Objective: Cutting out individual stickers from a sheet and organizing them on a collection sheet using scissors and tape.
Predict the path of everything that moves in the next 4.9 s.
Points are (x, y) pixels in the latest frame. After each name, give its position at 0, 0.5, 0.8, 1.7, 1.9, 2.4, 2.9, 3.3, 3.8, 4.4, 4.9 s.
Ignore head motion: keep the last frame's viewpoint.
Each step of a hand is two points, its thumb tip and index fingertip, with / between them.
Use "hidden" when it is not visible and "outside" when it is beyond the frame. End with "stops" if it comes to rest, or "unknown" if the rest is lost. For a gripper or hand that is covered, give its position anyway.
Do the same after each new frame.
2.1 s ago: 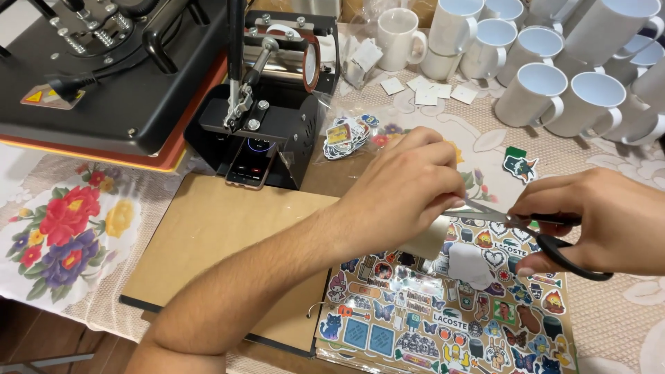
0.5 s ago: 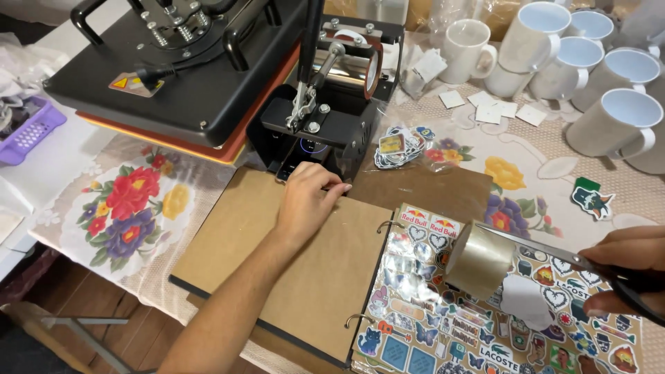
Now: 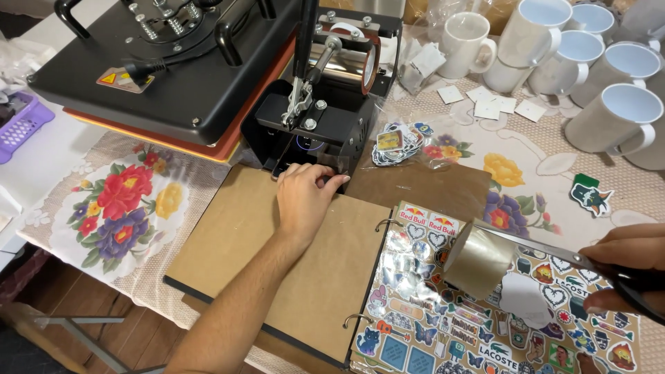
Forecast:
black-handled scissors: (582, 261) (581, 270) (589, 270) (569, 265) (572, 265) (581, 266) (577, 264) (570, 260) (573, 262) (579, 265) (621, 275)
roll of clear packing tape: (479, 262) (477, 270) (480, 282) (481, 277) (481, 275) (483, 273) (478, 260) (476, 257) (476, 259) (478, 271) (483, 273)
small strip of clear tape: hidden hidden hidden hidden hidden hidden (383, 138) (355, 141) stops
left hand: (346, 178)/(335, 178) (466, 263)/(471, 203) (523, 268)/(527, 256) (525, 244)/(525, 240) (525, 242)/(526, 237) (527, 239)/(527, 235) (387, 134)/(360, 137) (356, 140)/(332, 136) (358, 142)/(336, 103) (509, 247)/(518, 236) (508, 247)/(513, 242)
right hand: (592, 313)/(577, 253) (587, 309)/(590, 265) (603, 292)/(600, 263) (568, 318)/(577, 282) (571, 319)/(573, 276) (576, 315)/(581, 276) (575, 313)/(575, 270) (567, 304)/(567, 266) (572, 305)/(572, 264) (577, 289)/(587, 268) (649, 288)/(644, 266)

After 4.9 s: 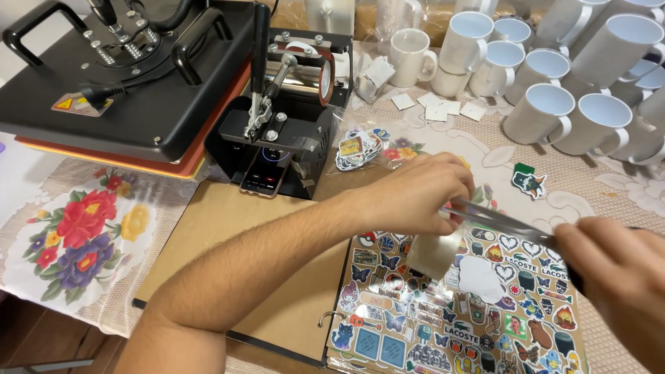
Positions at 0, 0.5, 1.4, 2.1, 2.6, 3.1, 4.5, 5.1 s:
black-handled scissors: (545, 240) (519, 249) (509, 245) (509, 244) (515, 247) (511, 252) (477, 238) (516, 262)
roll of clear packing tape: (433, 252) (432, 251) (432, 249) (435, 247) (436, 249) (435, 260) (450, 252) (423, 257)
left hand: (452, 227)/(455, 222) (463, 218)/(457, 216) (464, 214)/(456, 207) (314, 196)/(306, 199) (312, 200)/(278, 193) (447, 249)/(457, 220) (457, 226)/(462, 225) (455, 229)/(454, 223)
right hand: (567, 248)/(561, 229) (513, 296)/(532, 265) (512, 289)/(517, 255) (510, 281)/(515, 245) (515, 282)/(518, 249) (513, 276)/(522, 259) (428, 264)/(462, 264) (508, 325)/(510, 283)

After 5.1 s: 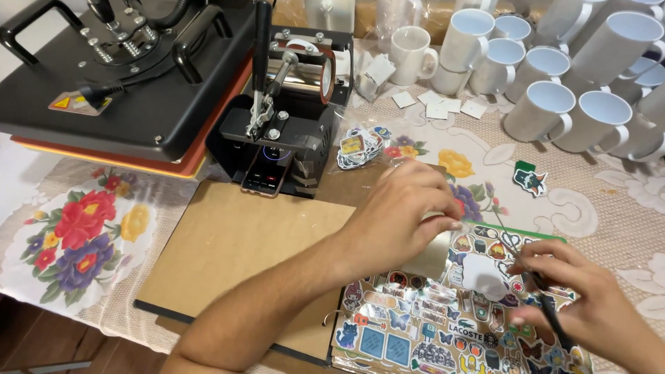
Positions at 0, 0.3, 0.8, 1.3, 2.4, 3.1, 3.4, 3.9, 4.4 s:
black-handled scissors: (519, 260) (522, 253) (509, 249) (504, 245) (506, 240) (503, 243) (501, 240) (506, 243) (501, 237)
roll of clear packing tape: (429, 256) (425, 259) (424, 258) (418, 251) (429, 248) (424, 255) (425, 255) (424, 253) (415, 253)
small strip of clear tape: hidden hidden hidden (433, 207) (260, 140) (327, 130) (327, 128) (325, 125) hidden
left hand: (462, 227)/(460, 222) (459, 226)/(456, 217) (459, 222)/(455, 221) (439, 206)/(437, 204) (258, 136)/(253, 145) (327, 135)/(308, 126) (324, 132)/(309, 120) (331, 133)/(304, 92) (448, 239)/(456, 210)
right hand: (511, 322)/(513, 280) (532, 310)/(523, 255) (512, 304)/(509, 251) (510, 287)/(510, 249) (518, 288)/(512, 240) (512, 285)/(510, 240) (509, 285)/(509, 240) (512, 282)/(511, 240) (504, 272)/(511, 237)

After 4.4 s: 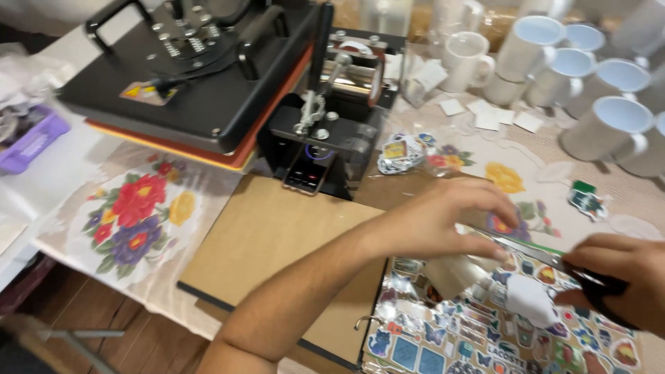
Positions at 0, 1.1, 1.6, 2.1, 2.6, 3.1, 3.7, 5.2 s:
black-handled scissors: (561, 265) (611, 260) stops
roll of clear packing tape: (459, 270) (472, 262) (473, 265) (476, 268) (475, 269) (479, 261) (527, 228) (521, 185)
left hand: (506, 261)/(517, 231) (503, 232)/(526, 188) (506, 232)/(523, 184) (503, 233)/(517, 179) (502, 236)/(517, 180) (513, 249)/(518, 158) (486, 228)/(481, 209) (339, 207)/(342, 204)
right hand: (555, 301)/(565, 264) (620, 296)/(626, 259) (521, 249)/(541, 249) (526, 245)/(532, 246) (538, 253)/(571, 248) (477, 285)/(470, 270) (522, 271)/(531, 264) (361, 210)/(362, 207)

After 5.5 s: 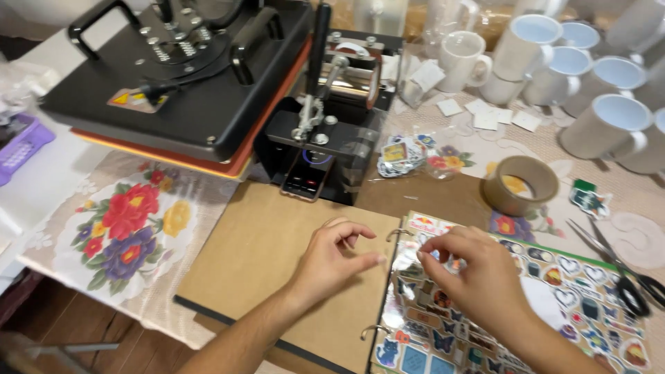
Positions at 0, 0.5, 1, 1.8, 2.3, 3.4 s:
black-handled scissors: (610, 257) (610, 257) (610, 257) (610, 257) (618, 258) (624, 341)
small strip of clear tape: (414, 256) (660, 370) outside outside outside outside
left hand: (385, 259)/(375, 239) (597, 371)/(599, 330) outside/(629, 317) (614, 331)/(604, 329) (635, 310)/(625, 298) (650, 294)/(650, 286)
right hand: (422, 255)/(422, 258) (603, 353)/(601, 349) outside (646, 342)/(645, 294) (638, 288)/(640, 259) (572, 373)/(590, 343)

